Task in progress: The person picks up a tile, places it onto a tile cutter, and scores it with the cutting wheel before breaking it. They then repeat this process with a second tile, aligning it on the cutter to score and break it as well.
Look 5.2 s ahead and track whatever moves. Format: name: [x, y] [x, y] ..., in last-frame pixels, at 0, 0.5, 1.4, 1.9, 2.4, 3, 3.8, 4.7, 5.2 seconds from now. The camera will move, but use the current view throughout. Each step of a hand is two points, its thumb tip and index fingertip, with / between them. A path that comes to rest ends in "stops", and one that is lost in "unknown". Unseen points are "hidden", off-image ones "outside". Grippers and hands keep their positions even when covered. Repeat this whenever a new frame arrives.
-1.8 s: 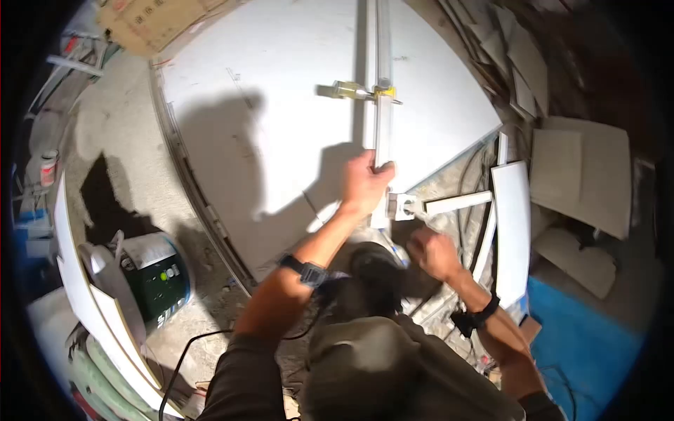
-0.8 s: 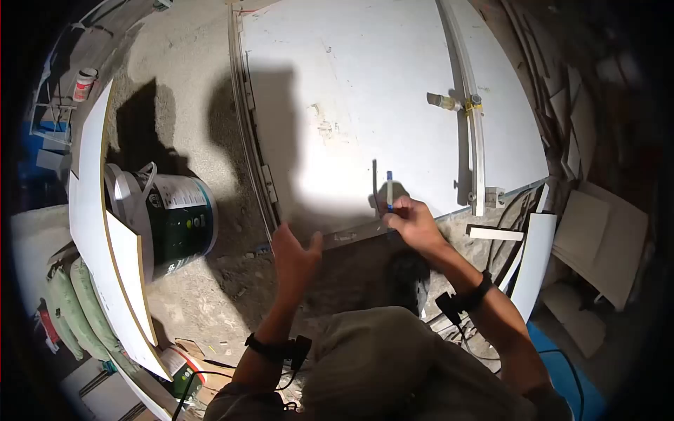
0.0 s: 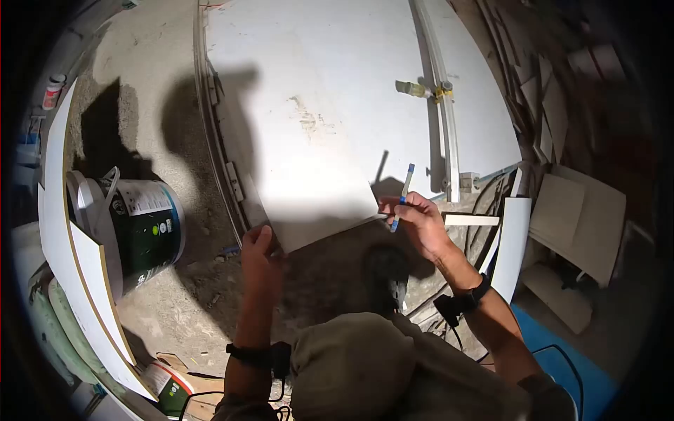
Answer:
white tile with brownish smudge: [295, 158] [293, 153] [298, 154] [279, 127] [273, 126] [285, 132] [283, 128] [512, 200] hidden
blue and white pen: [402, 198] hidden hidden [373, 235] stops
narrow white tile strip: hidden hidden hidden hidden [321, 102] [450, 67] [526, 32] hidden hidden
left hand: [267, 226]/[268, 225] [267, 228]/[265, 226] [297, 191]/[276, 177] [300, 192]/[278, 173] [302, 194]/[281, 173] [301, 197]/[282, 179] [265, 190]/[255, 186] [304, 163]/[301, 154] [359, 256]/[337, 230]
right hand: [397, 212]/[397, 211] [381, 249]/[385, 251] [373, 172]/[378, 172] [367, 158]/[369, 162] [357, 162]/[364, 163] [477, 100]/[471, 121] [344, 186]/[349, 178] [537, 271]/[526, 284] [505, 296]/[511, 288]

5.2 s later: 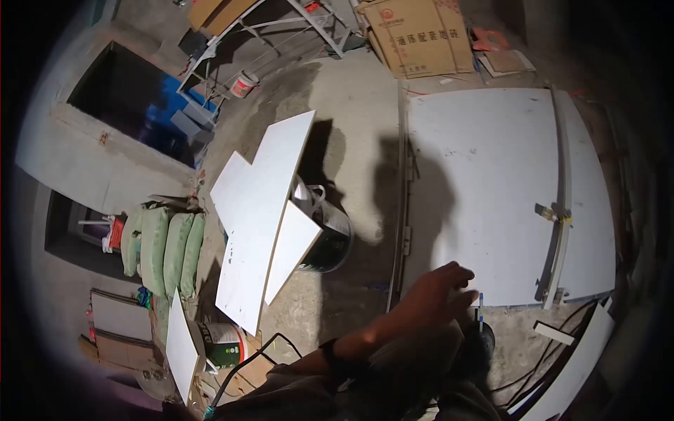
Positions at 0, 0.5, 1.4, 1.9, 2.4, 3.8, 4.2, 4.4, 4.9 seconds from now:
white tile with dark spots: [263, 216] [263, 216] [267, 130] [442, 158] [474, 207] [446, 207] stops
left hand: [474, 292]/[468, 278] [206, 256]/[205, 264] [141, 187]/[144, 210] [375, 5]/outside [398, 133]/[392, 131] [416, 148]/[407, 147] [410, 145]/[406, 145] [409, 145]/[404, 145] [416, 155]/[395, 144]
right hand: outside/[558, 417] [602, 349]/[604, 349] [474, 118]/outside [544, 181]/[552, 199] [505, 216]/[500, 227] [476, 218]/[480, 228] [470, 214]/[477, 223] stops

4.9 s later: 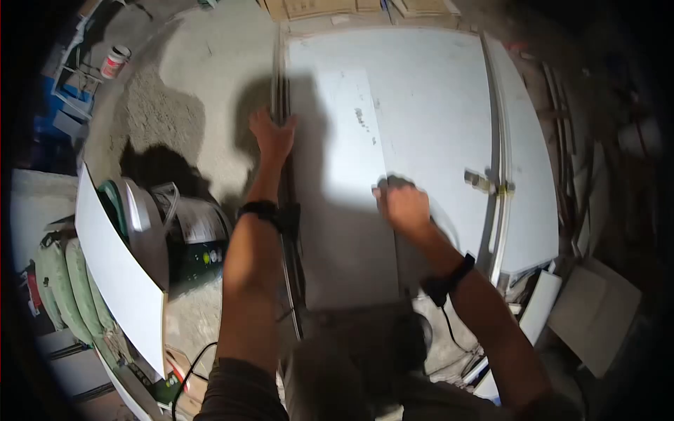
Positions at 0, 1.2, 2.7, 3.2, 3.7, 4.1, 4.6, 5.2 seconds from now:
metal tile cutter bar with yellow scoring head: [504, 187] [504, 187] [413, 362] [387, 375] [389, 372] [391, 366] [386, 362] [387, 318]
left hand: [295, 118]/[265, 106] [304, 182]/[265, 168] [277, 345]/[270, 326] [297, 360]/[302, 351] [297, 349]/[305, 344] [294, 342]/[300, 336] [288, 335]/[300, 333] [270, 284]/[274, 292]
right hand: [377, 192]/[394, 204] [528, 208]/[526, 191] [404, 364]/[413, 346] [386, 376]/[383, 363] [383, 373]/[383, 355] [385, 367]/[383, 350] [384, 368]/[382, 353] [377, 320]/[380, 299]

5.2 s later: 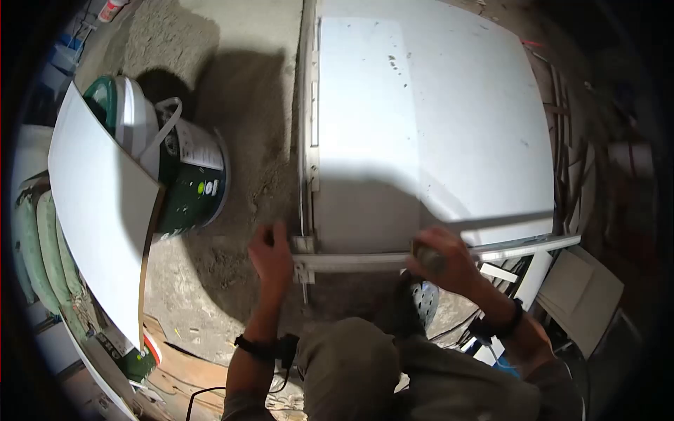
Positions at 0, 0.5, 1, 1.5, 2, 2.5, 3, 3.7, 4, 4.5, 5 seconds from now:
metal tile cutter bar with yellow scoring head: [423, 260] [410, 106] [395, 61] [392, 56] [398, 22] [396, 8] [395, 9] [391, 3] [389, 3] [396, 38] [416, 111]
white tile with dark spots: [369, 132] [369, 132] [361, 122] [353, 127] [361, 133] stops
left hand: [279, 223]/[280, 234] [279, 74]/[281, 85] [275, 33]/[270, 41] [284, 21]/[283, 30] [283, 10]/[281, 18] [290, 4]/[286, 12] [290, 6]/[287, 14] [287, 14]/[282, 22] [286, 17]/[283, 25] [276, 55]/[277, 61] [270, 127]/[273, 129]
right hand: [410, 264]/[415, 238] [449, 125]/[451, 117] [425, 102]/[419, 94] [422, 96]/[420, 92] [385, 11]/[390, 14] outside/[390, 11] [380, 4]/[389, 12] [378, 2]/[384, 5] [379, 6]/[386, 8] [390, 50]/[390, 29] [407, 114]/[402, 86]

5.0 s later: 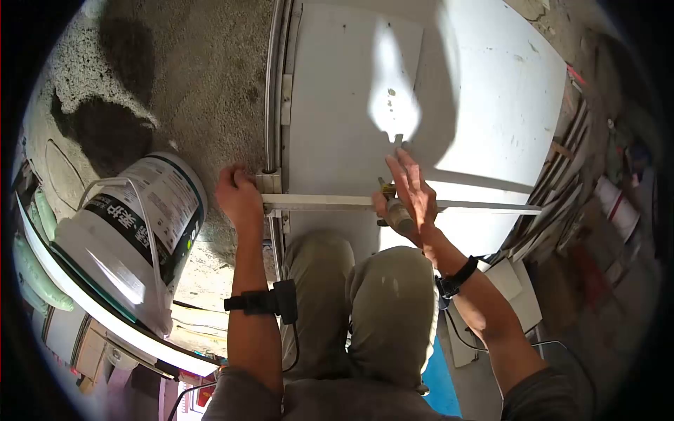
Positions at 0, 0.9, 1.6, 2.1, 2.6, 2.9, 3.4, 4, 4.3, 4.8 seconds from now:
metal tile cutter bar with yellow scoring head: [392, 204] [381, 244] [373, 261] [369, 281] [363, 294] [367, 309] [405, 316] [500, 203] stops
left hand: [238, 174]/[241, 168] [243, 212]/[246, 205] [249, 231]/[252, 222] [257, 255]/[260, 246] [263, 274]/[266, 267] [269, 285]/[267, 282] [351, 346]/[353, 329] [465, 251]/[465, 245] [479, 249]/[467, 240] [315, 270]/[299, 257]
right hand: [384, 192]/[391, 158] [376, 236]/[384, 207] [369, 253]/[376, 229] [364, 273]/[371, 252] [358, 287]/[371, 270] [351, 310]/[359, 298] [391, 319]/[404, 303] [414, 290]/[417, 288] [374, 284]/[382, 283] [361, 275]/[364, 274]

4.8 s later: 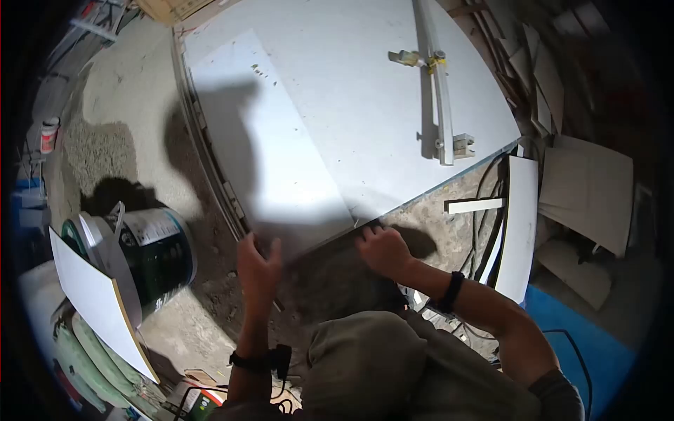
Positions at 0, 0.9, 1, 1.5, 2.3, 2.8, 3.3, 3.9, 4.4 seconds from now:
white tile with dark spots: [274, 147] [275, 153] [276, 155] [284, 152] [286, 154] [279, 142] [257, 110] [250, 105] [242, 107]
blue and white pen: hidden [395, 205] [399, 210] [373, 224] [373, 224] hidden hidden hidden hidden
left hand: [275, 241]/[256, 235] [278, 243]/[285, 240] [274, 241]/[280, 240] [277, 242]/[286, 234] [285, 239]/[282, 236] [301, 200]/[275, 189] [301, 202]/[275, 185] [305, 204]/[278, 188] [307, 211]/[279, 190]
right hand: [365, 250]/[369, 247] [398, 195]/[394, 200] [399, 206]/[396, 207] [382, 234]/[378, 233] [380, 231]/[377, 233] [366, 160]/[371, 161] [366, 154]/[369, 152] [367, 159]/[375, 158] [366, 163]/[372, 160]

